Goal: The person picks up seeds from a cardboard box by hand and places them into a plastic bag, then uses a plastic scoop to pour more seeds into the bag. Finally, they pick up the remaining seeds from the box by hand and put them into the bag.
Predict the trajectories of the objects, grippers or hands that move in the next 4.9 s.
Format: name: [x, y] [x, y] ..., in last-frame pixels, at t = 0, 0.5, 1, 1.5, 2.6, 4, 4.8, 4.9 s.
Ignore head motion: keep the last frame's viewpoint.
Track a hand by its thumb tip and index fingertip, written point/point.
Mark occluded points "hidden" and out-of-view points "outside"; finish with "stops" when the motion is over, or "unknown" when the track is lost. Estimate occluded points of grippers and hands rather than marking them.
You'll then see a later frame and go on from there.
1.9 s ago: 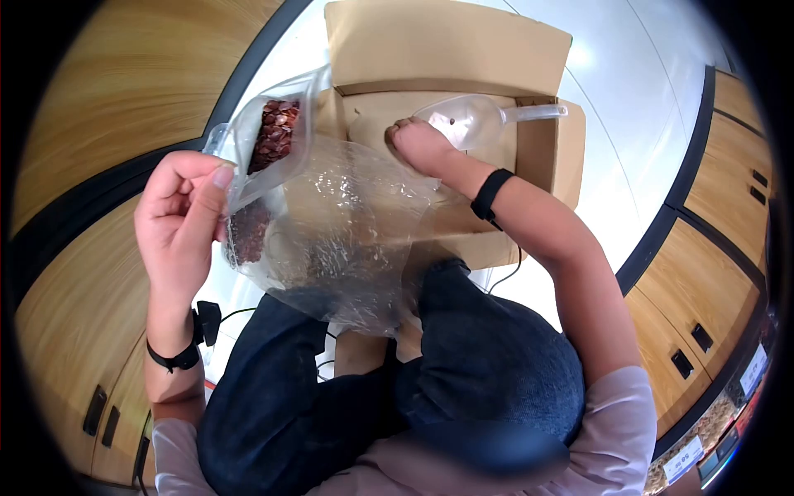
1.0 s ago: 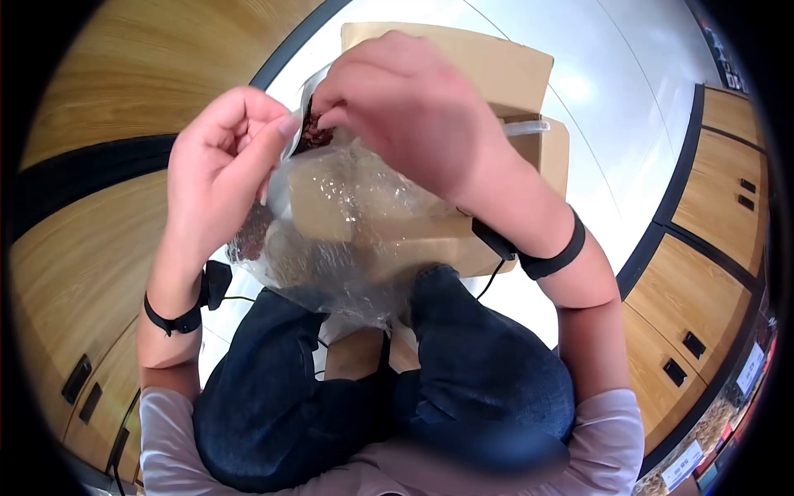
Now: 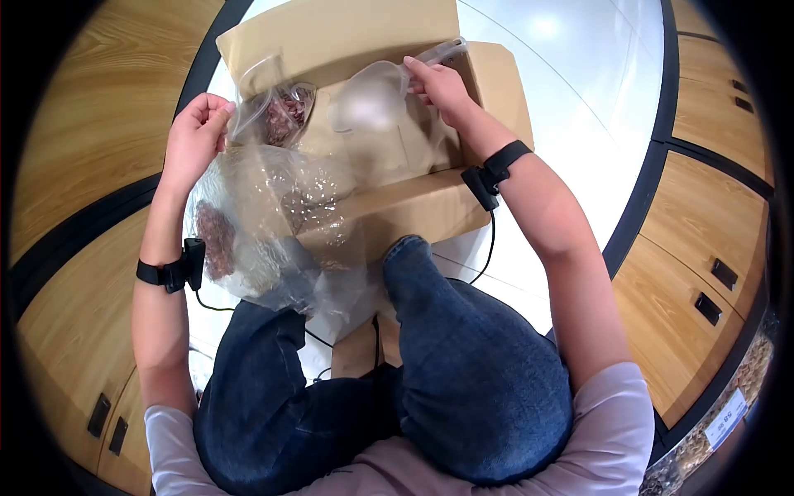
small clear zip bag of seeds: [275, 109] [273, 108] [300, 109] [300, 103] [356, 143] stops
clear plastic scoop: [382, 92] [402, 71] [375, 45] [339, 48] [392, 211] [237, 309] hidden hidden
large clear plastic bag: [273, 233] [273, 233] [273, 233] [273, 233] [278, 210] [255, 195] [270, 398] hidden
scoopful of red-brown seeds: [215, 239] [215, 239] [215, 239] [215, 239] [214, 237] hidden [158, 261] [130, 301]
left hand: [232, 100]/[230, 111] [228, 110]/[227, 120] [258, 135]/[253, 140] [256, 132]/[255, 139] [185, 245]/[187, 241] [204, 253]/[218, 241] [152, 335]/[144, 284] [132, 369]/[109, 302]
right hand: [406, 60]/[409, 76] [458, 47]/[450, 56] [448, 3]/[438, 21] [363, 6]/[388, 19] [467, 198]/[437, 199] [211, 384]/[209, 378] unknown

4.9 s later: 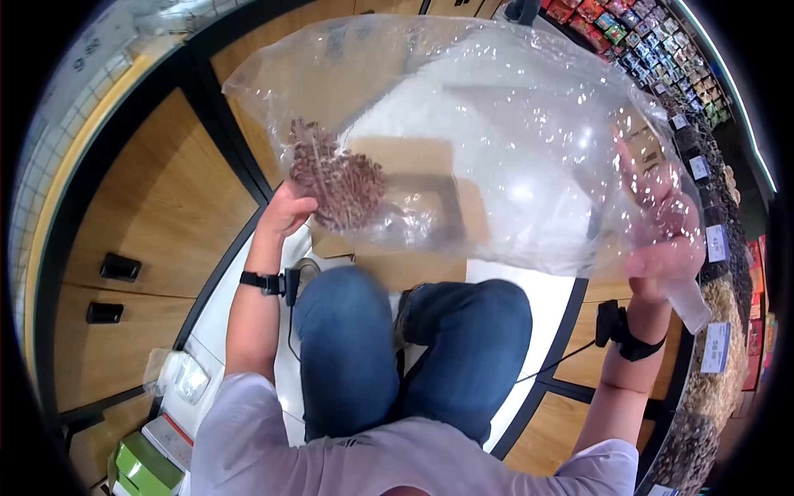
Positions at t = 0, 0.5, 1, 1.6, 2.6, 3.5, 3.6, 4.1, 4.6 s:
clear plastic scoop: [658, 260] [681, 397] [617, 252] [619, 179] [417, 205] [372, 201] [369, 200] [335, 219] [332, 239]
large clear plastic bag: [459, 143] [446, 232] [420, 185] [431, 136] [413, 176] [405, 187] [402, 184] [384, 200] [371, 203]
scoopful of red-brown seeds: [335, 181] [332, 276] [328, 264] [318, 216] [306, 230] [315, 204] [313, 203] [305, 223] [298, 232]
left hand: [313, 200]/[320, 174] [289, 255]/[314, 187] [285, 249]/[329, 211] [310, 257]/[325, 202] [309, 265]/[305, 200] [316, 233]/[314, 182] [315, 232]/[312, 181] [298, 247]/[296, 199] [290, 252]/[287, 206]
right hand: [622, 264]/[623, 245] [653, 355]/[668, 378] [575, 221]/[586, 219] [627, 209]/[623, 140] [563, 157]/[519, 162] [466, 159]/[436, 177] [458, 163]/[428, 178] [416, 178]/[394, 194] [378, 233]/[384, 236]

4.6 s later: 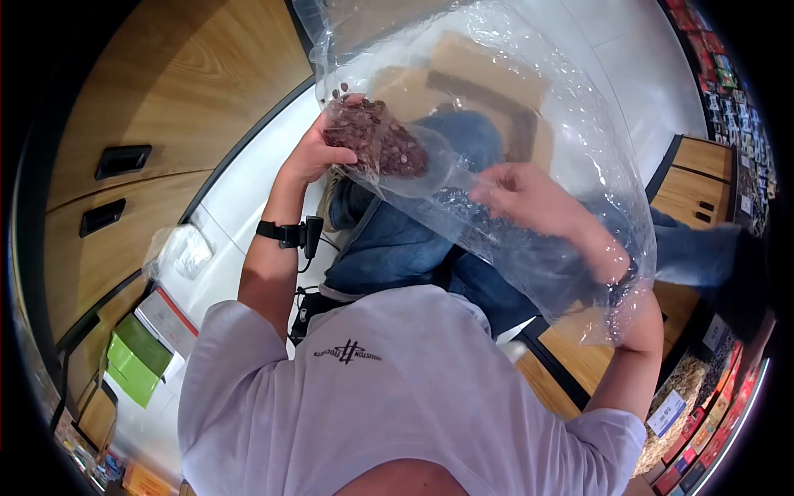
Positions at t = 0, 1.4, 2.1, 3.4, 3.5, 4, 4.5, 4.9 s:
clear plastic scoop: [419, 164] [396, 156] [390, 144] [323, 143] [310, 143] [304, 135] [337, 113] [392, 96]
large clear plastic bag: [490, 149] [401, 144] [374, 148] [336, 168] [281, 199] [281, 199] [333, 178] [330, 161]
scoopful of red-brown seeds: [375, 139] [350, 136] [347, 129] [309, 144] [296, 144] [293, 136] [322, 115] [380, 96]
left hand: [356, 158]/[362, 96] [325, 148]/[330, 97] [294, 140]/[321, 102] [280, 149]/[292, 144] [252, 160]/[268, 148] [254, 180]/[241, 165] [312, 209]/[307, 199] [316, 202]/[304, 198]
right hand: [483, 185]/[480, 182] [459, 189]/[454, 186] [456, 179]/[448, 174] [403, 159]/[429, 176] [392, 159]/[420, 172] [376, 138]/[400, 149] [435, 130]/[433, 136] [494, 136]/[483, 135]

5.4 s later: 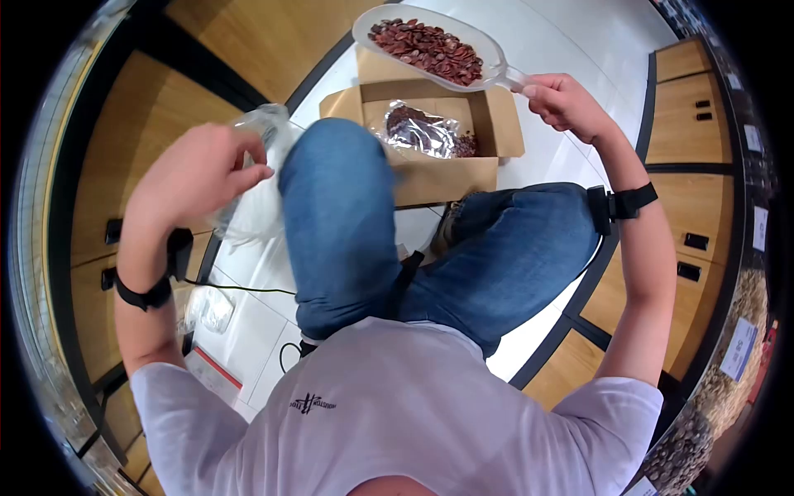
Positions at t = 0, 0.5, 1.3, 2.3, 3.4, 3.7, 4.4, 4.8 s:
small clear zip bag of seeds: [419, 129] [419, 129] [413, 127] [425, 108] [440, 89] [442, 95] [397, 84] [389, 88]
clear plastic scoop: [433, 50] [526, 80] [512, 93] [497, 95] [502, 93] [525, 82] [493, 65] [454, 86]
large clear plastic bag: [254, 180] [276, 114] stops
scoopful of red-brown seeds: [427, 50] [513, 79] [505, 95] [492, 100] [492, 93] [460, 89] hidden hidden
left hand: [261, 168]/[256, 162] [424, 124]/[410, 121] [462, 141]/[444, 121] [444, 95]/[435, 100] [456, 90]/[449, 95] [455, 87]/[449, 93] [392, 62]/[386, 71] [380, 65]/[377, 74]
right hand: [524, 86]/[514, 93] [570, 125]/[560, 127] [550, 135]/[542, 132] [547, 128]/[541, 129] [530, 115]/[536, 119] [543, 98]/[554, 105] [562, 91]/[559, 93] [498, 96]/[498, 92]

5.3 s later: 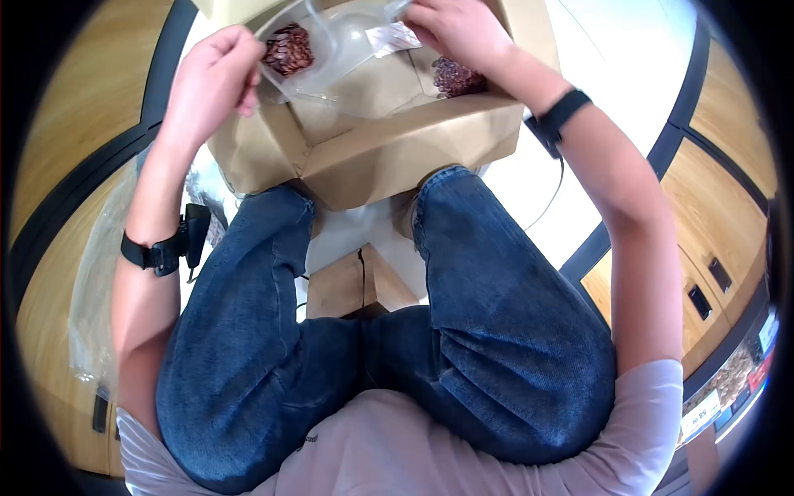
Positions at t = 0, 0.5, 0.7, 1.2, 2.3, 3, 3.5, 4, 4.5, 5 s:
small clear zip bag of seeds: [295, 50] [299, 62] [300, 61] [306, 61] [309, 59] [308, 60] [312, 59] [319, 58] stops
handful of loose red-brown seeds: [458, 77] [442, 78] [447, 79] [437, 89] [324, 54] [430, 99] [440, 106] [457, 52] [325, 51] [444, 106]
left hand: [259, 42]/[252, 65] [280, 52]/[264, 77] [279, 54]/[263, 78] [284, 52]/[272, 74] [297, 42]/[287, 67] [292, 42]/[279, 68] [291, 40]/[279, 67] [306, 43]/[291, 66] [301, 35]/[291, 58] [294, 38]/[284, 61]
right hand: [419, 32]/[415, 19] [451, 87]/[442, 50] [461, 91]/[451, 65] [440, 79]/[436, 78] [319, 32]/[314, 50] [442, 93]/[426, 84] [438, 108]/[449, 109] [429, 27]/[458, 45] [314, 26]/[321, 49] [451, 48]/[457, 47]

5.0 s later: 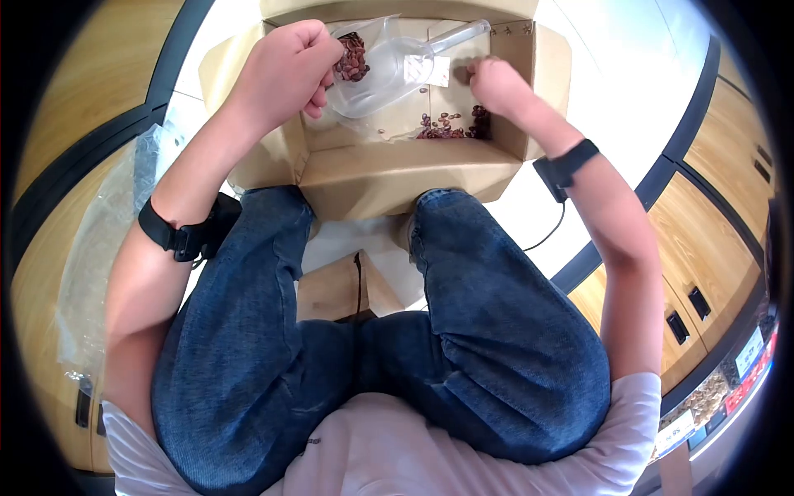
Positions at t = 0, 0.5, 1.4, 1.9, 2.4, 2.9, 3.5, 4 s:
handful of loose red-brown seeds: [457, 124] [452, 126] [417, 111] [372, 62] [424, 118] stops
left hand: [339, 41]/[325, 63] [343, 40]/[327, 62] [351, 41]/[335, 63] [351, 49]/[340, 70] [346, 44]/[332, 64] [349, 44]/[334, 65] stops
right hand: [471, 70]/[476, 69] [463, 125]/[473, 128] [419, 107]/[414, 105] [395, 50]/[375, 65] [480, 94]/[475, 91] [475, 129]/[476, 126] [465, 140]/[461, 133] [471, 138]/[463, 133]

